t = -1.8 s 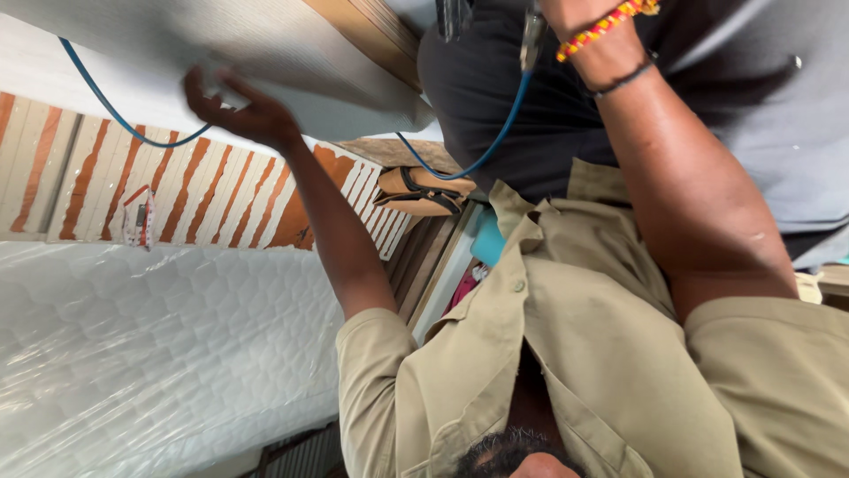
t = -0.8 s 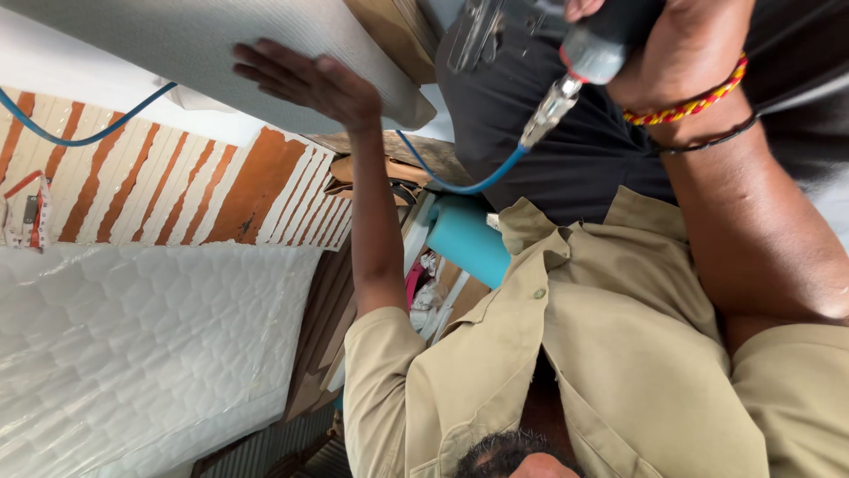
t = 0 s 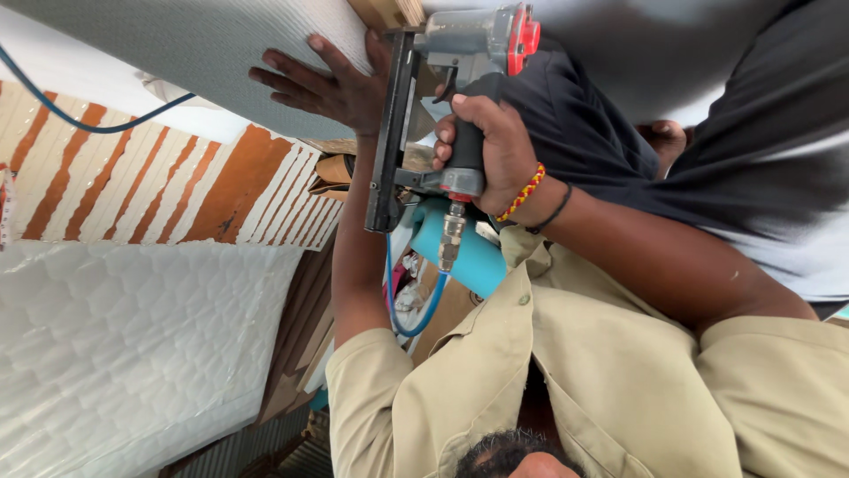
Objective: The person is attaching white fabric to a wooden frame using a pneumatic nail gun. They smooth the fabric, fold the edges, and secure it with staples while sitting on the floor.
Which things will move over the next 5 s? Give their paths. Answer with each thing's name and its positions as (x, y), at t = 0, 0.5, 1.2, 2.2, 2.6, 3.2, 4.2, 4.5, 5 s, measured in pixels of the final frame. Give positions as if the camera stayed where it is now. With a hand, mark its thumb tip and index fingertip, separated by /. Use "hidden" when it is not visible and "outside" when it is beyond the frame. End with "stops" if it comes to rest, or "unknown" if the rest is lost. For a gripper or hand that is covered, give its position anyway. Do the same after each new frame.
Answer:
pneumatic staple gun: (454, 93) (443, 91) (451, 95) (446, 114) (461, 110) (494, 132) (457, 113) (451, 113) (471, 126)
blue air hose: (409, 333) (403, 344) (411, 338) (428, 352) (453, 346) (461, 314) (453, 316) (452, 317) (469, 313)
left hand: (368, 37)/(315, 48) (401, 64)/(324, 46) (386, 62)/(328, 53) (404, 77)/(356, 69) (414, 70)/(371, 72) (236, 86)/(188, 87) (407, 77)/(377, 86) (407, 71)/(380, 86) (419, 90)/(395, 95)
right hand: (460, 99)/(442, 93) (447, 87)/(430, 88) (458, 92)/(442, 94) (451, 106)/(435, 108) (470, 102)/(454, 106) (500, 132)/(483, 130) (468, 112)/(451, 112) (462, 108)/(449, 111) (481, 117)/(465, 119)

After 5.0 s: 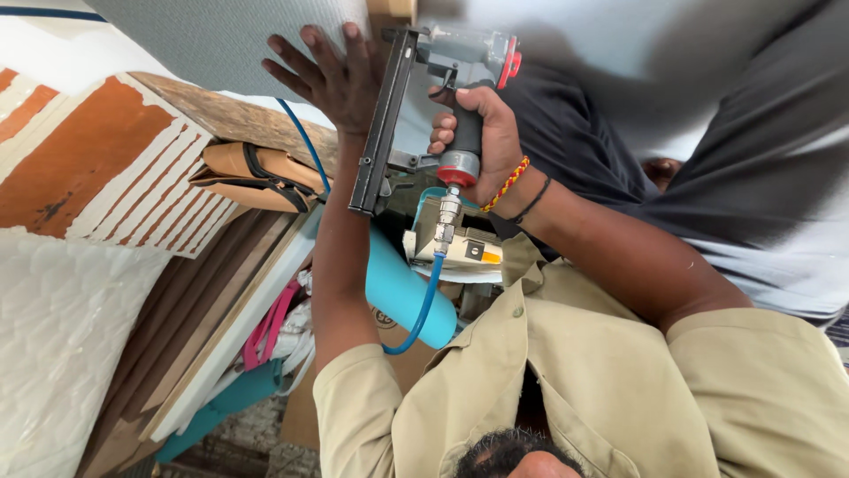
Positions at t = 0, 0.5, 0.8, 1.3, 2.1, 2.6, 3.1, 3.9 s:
pneumatic staple gun: (444, 104) (433, 93) (439, 112) (431, 107) outside hidden outside outside
wooden frame covered in white fabric: (232, 37) (232, 37) (232, 37) (232, 37) (232, 37) (232, 37) (245, 51) (188, 41)
blue air hose: (398, 349) (395, 348) (396, 353) (393, 356) (505, 116) outside (497, 31) (497, 31)
left hand: (378, 41)/(348, 29) (386, 45)/(350, 32) (375, 46)/(343, 35) (400, 46)/(356, 38) (378, 94)/(324, 83) (309, 43)/(282, 66) (375, 26)/(406, 12) (316, 16)/outside
right hand: (463, 92)/(438, 92) (453, 90)/(433, 94) (458, 104)/(437, 106) (447, 100)/(429, 101) outside outside outside unknown

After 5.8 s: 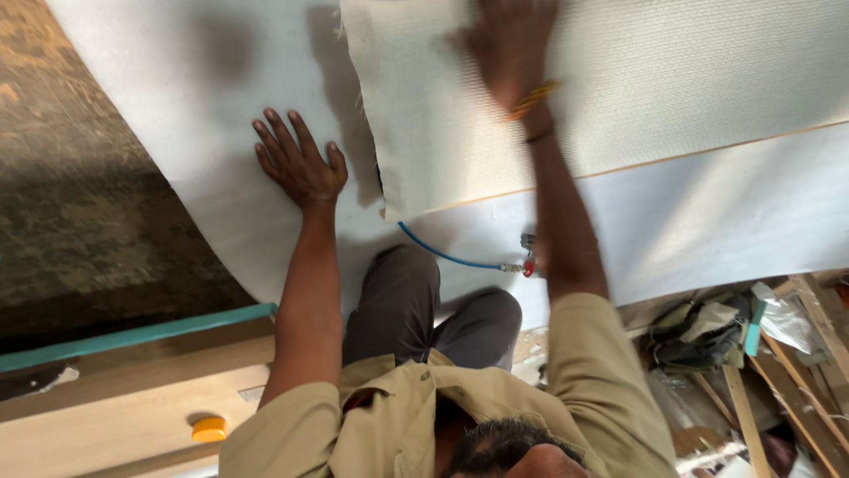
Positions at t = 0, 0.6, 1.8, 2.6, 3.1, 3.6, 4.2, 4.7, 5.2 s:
blue air hose: (444, 256) (444, 256) (444, 256) (444, 256) outside outside outside stops
left hand: (328, 141)/(290, 110) (331, 137)/(294, 107) (305, 143)/(265, 112) (290, 131)/(245, 102) (302, 132)/(254, 105) (299, 139)/(256, 111) (312, 151)/(271, 120) (301, 132)/(243, 100) (500, 60)/outside

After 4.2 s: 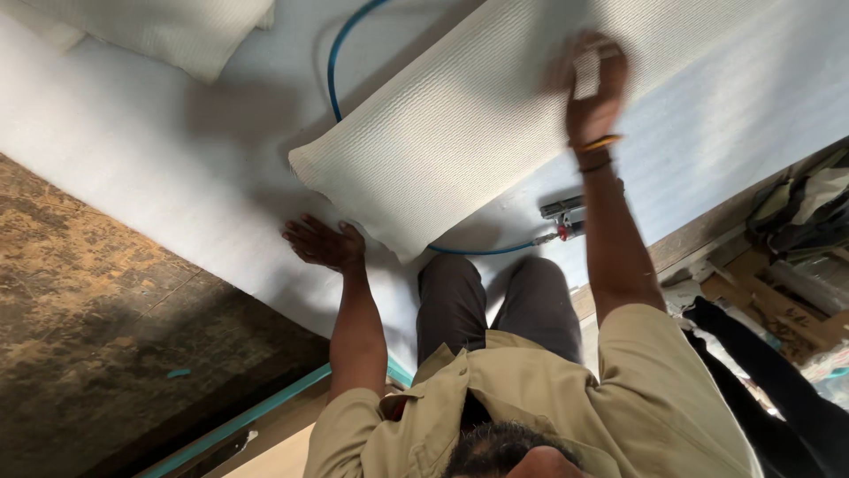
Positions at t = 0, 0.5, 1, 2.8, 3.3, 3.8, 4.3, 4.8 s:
left hand: (338, 218)/(300, 214) (324, 209)/(277, 209) (432, 101)/(395, 57) (191, 10)/outside outside outside outside outside
right hand: (555, 69)/(579, 35) (584, 35)/(635, 2) (557, 40)/(601, 0) unknown

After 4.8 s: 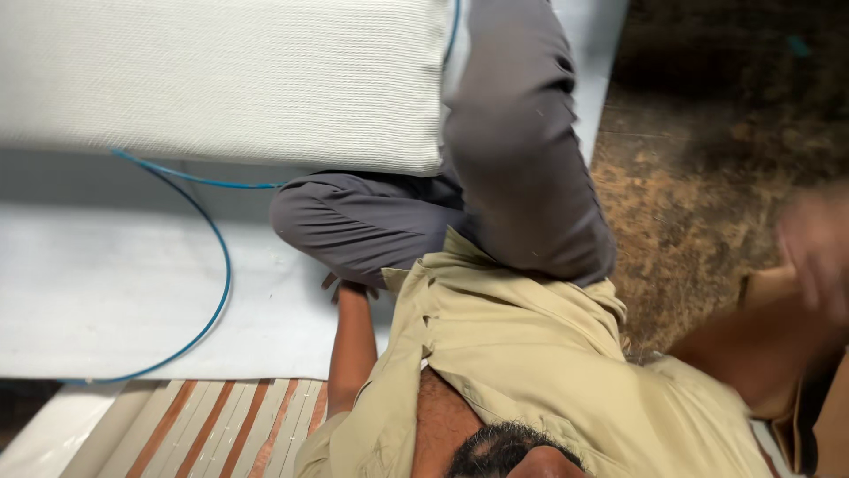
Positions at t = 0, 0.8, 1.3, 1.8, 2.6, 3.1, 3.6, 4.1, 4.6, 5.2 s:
pneumatic staple gun: outside outside outside outside outside outside outside (764, 51) (743, 49) (705, 63)
blue air hose: (199, 179) (199, 179) (211, 202) (283, 167) (507, 58) (593, 162) (607, 172) (587, 195) (483, 149) (465, 293)
left hand: (366, 239)/(362, 244) (403, 156)/(388, 146) (369, 139)/(331, 129) (375, 137)/(336, 128) (393, 105)/(358, 90) (492, 143)/(481, 126) (485, 186)/(456, 177) (509, 190)/(501, 183) (411, 174)/(387, 195) (407, 249)/(418, 250)
right hand: (772, 183)/(790, 147) outside outside unknown

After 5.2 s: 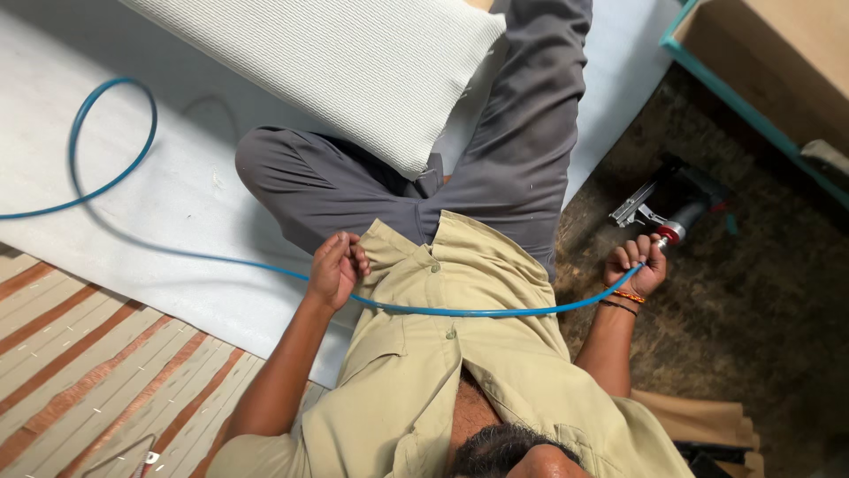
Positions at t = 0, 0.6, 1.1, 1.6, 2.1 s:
pneumatic staple gun: (670, 206) (641, 219) (600, 217) hidden hidden
wooden frame covered in white fabric: (345, 64) (345, 64) (333, 59) (308, 28) (276, 6)
blue air hose: (385, 307) (358, 269) (266, 217) stops
left hand: (349, 239)/(360, 245) (322, 141)/(307, 142) (319, 139)/(336, 130) (303, 121)/(330, 107) (325, 116)/(338, 103)
right hand: (658, 244)/(656, 239) (609, 241)/(610, 249) (611, 175)/(621, 171) outside (446, 10)/(454, 9)

